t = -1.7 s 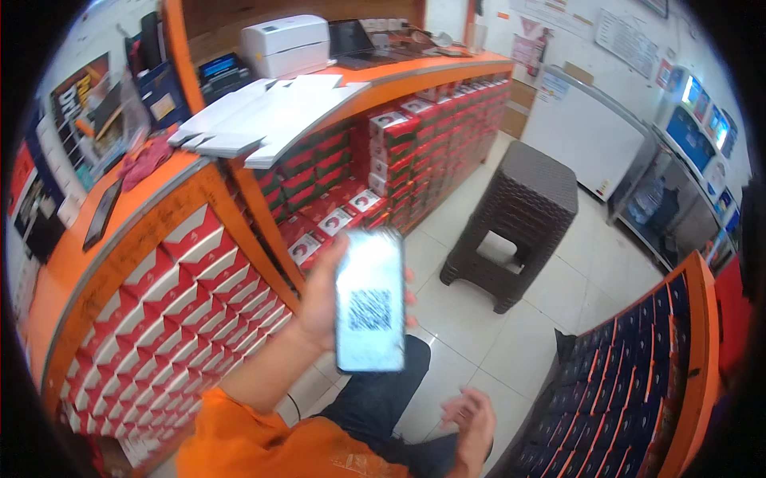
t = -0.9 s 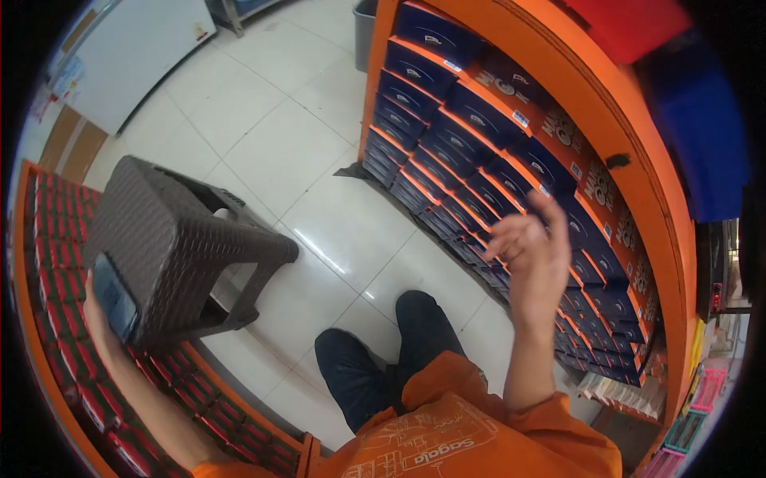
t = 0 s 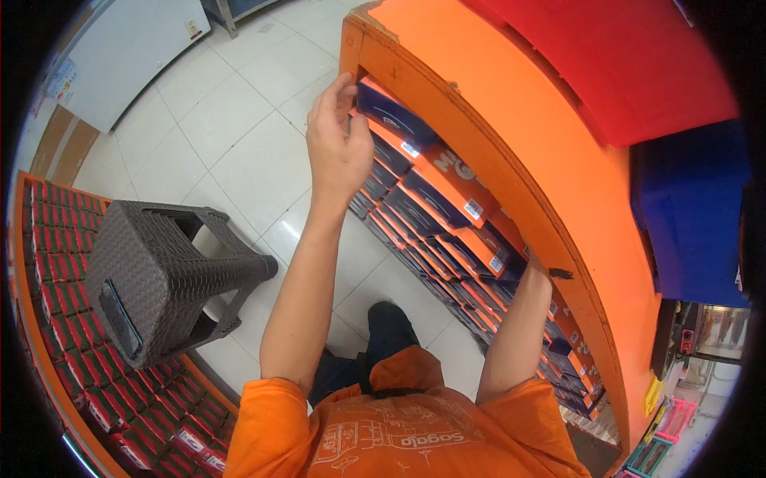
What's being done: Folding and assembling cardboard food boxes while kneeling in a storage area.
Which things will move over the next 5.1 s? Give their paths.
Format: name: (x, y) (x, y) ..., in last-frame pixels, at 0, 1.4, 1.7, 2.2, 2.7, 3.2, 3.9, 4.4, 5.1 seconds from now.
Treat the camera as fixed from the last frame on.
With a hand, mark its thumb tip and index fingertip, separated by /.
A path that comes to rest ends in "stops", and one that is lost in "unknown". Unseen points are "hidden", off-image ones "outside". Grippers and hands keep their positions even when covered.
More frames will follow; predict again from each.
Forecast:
blue and orange food box: hidden (382, 467) (376, 474) (376, 475) (363, 441) (583, 378) (597, 399) stops
blue and orange food box: (393, 117) outside outside outside (285, 430) (449, 361) (536, 401) (601, 412) hidden
left hand: (355, 115)/(348, 81) outside/(349, 468) outside outside (313, 442)/(333, 439) (438, 414)/(451, 391) (526, 428)/(530, 407) (531, 421)/(536, 403) (288, 443)/(275, 438)
right hand: (534, 194)/(541, 191) (466, 315)/(484, 290) (470, 262)/(494, 222) (470, 265)/(500, 226) (387, 452)/(380, 427) (594, 408)/(595, 396) (543, 443)/(550, 423) (601, 417)/(603, 413) (507, 372)/(506, 366)

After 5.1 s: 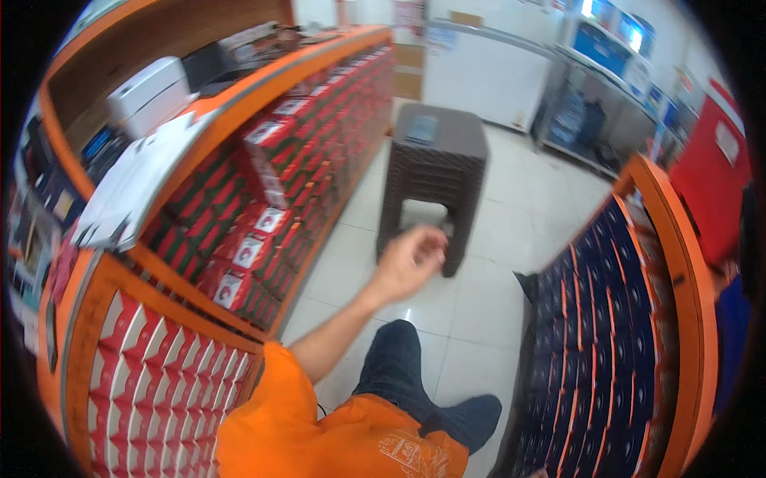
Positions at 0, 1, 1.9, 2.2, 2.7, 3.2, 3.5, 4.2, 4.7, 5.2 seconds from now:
stack of flat white box blanks: (134, 182) (340, 390) (409, 398) (392, 398) (400, 456) outside outside outside outside outside
left hand: (442, 255)/(443, 241) (279, 471)/(301, 456) (286, 379)/(283, 375) (307, 381)/(305, 377) (335, 398)/(338, 392) (402, 389)/(404, 382) (403, 383)/(403, 373) outside outside outside
right hand: (545, 469)/(543, 468) (478, 383)/(433, 376) (434, 434)/(427, 433) (411, 432)/(412, 422) outside/(418, 477) outside outside outside outside outside

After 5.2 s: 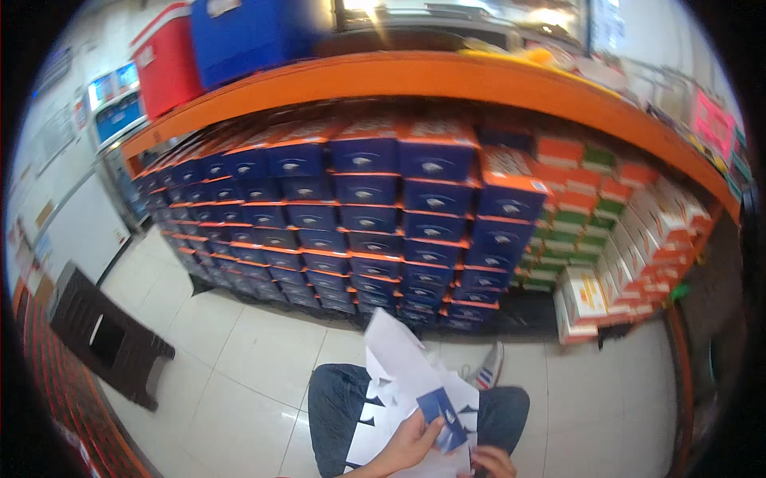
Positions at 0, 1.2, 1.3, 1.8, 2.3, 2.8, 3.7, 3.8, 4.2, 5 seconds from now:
blue and orange foldable box with white inside: (413, 376) (452, 371) (459, 373) (463, 383) (527, 374) (467, 415) (453, 422) (443, 430) (429, 407) (429, 428)
left hand: (444, 421)/(444, 416) (454, 400)/(444, 375) (450, 394)/(441, 368) (448, 401)/(441, 374) (457, 451)/(463, 438) (414, 424)/(411, 421) (426, 440)/(422, 440) (429, 441)/(427, 439) (436, 409)/(438, 399) (456, 418)/(450, 425)
right hand: (476, 461)/(487, 443) (468, 424)/(480, 404) (475, 426)/(488, 406) (460, 433)/(468, 418) (463, 433)/(484, 435) (441, 431)/(455, 410) (459, 427)/(466, 415) (454, 437)/(456, 421) (446, 430)/(447, 419) (463, 421)/(475, 400)

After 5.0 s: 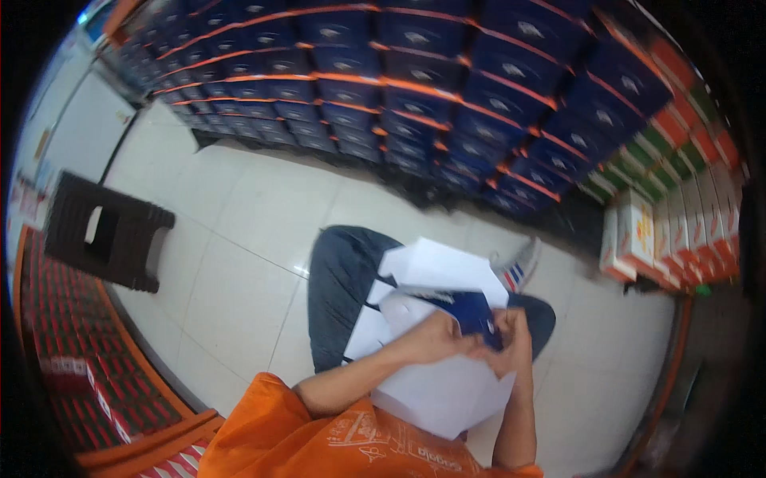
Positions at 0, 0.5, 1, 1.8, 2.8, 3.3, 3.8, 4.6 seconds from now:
stack of flat white box blanks: (431, 299) (431, 299) (431, 299) (431, 299) (428, 329) (427, 330) (438, 291) (465, 315)
blue and orange foldable box with white inside: (449, 341) (450, 309) (471, 339) (508, 423) (651, 35) stops
left hand: (482, 333)/(472, 336) (456, 354)/(464, 335) (410, 349)/(448, 288) (447, 361)/(484, 326) (385, 331)/(360, 302) (382, 334)/(385, 314) (411, 306)/(403, 290) (394, 321)/(396, 287)
right hand: (487, 335)/(507, 312) (462, 363)/(465, 318) (470, 329)/(471, 313) (504, 344)/(484, 347) (704, 74)/(691, 83) (467, 376)/(483, 369) (453, 362)/(480, 333) (514, 389)/(524, 342)

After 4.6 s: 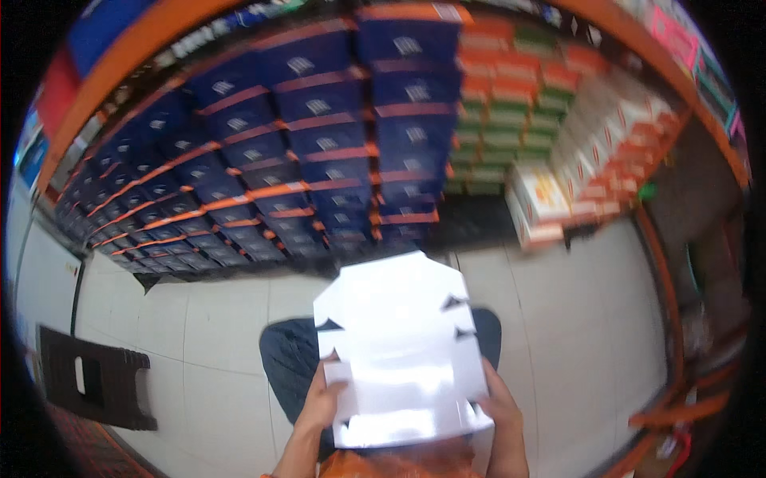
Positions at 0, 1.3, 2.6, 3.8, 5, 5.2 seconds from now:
stack of flat white box blanks: (399, 353) (225, 54) (392, 334) (407, 383) stops
blue and orange foldable box with white inside: hidden hidden hidden (380, 338) (344, 298) (372, 308)
left hand: (344, 382)/(335, 354) (116, 75)/(134, 72) (320, 411)/(311, 379) (394, 376)/(402, 366) (416, 356)/(397, 335) (416, 384)/(415, 356)
right hand: (471, 393)/(467, 350) (339, 27)/outside (446, 390)/(452, 362) (450, 413)/(467, 393) (428, 363)/(424, 353) (416, 362)/(430, 354)

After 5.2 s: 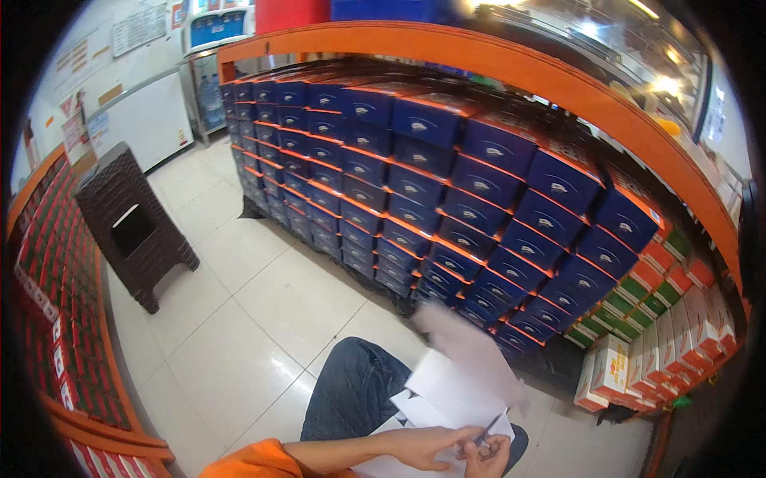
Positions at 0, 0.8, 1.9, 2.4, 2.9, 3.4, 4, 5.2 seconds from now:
blue and orange foldable box with white inside: (467, 382) (437, 392) (433, 406) (429, 415) (432, 404) (412, 411) (438, 455) (477, 365)
left hand: (461, 455)/(473, 435) (399, 431)/(403, 414) (438, 405)/(444, 401) (448, 416)/(446, 412) (455, 415)/(459, 401) (412, 438)/(419, 431) (450, 442)/(450, 421) (442, 319)/(449, 303)
right hand: (465, 440)/(478, 439) (459, 438)/(485, 398) (429, 446)/(444, 423) (442, 433)/(448, 420) (457, 429)/(465, 406) (417, 447)/(433, 404) (460, 431)/(462, 417) (486, 413)/(486, 400)

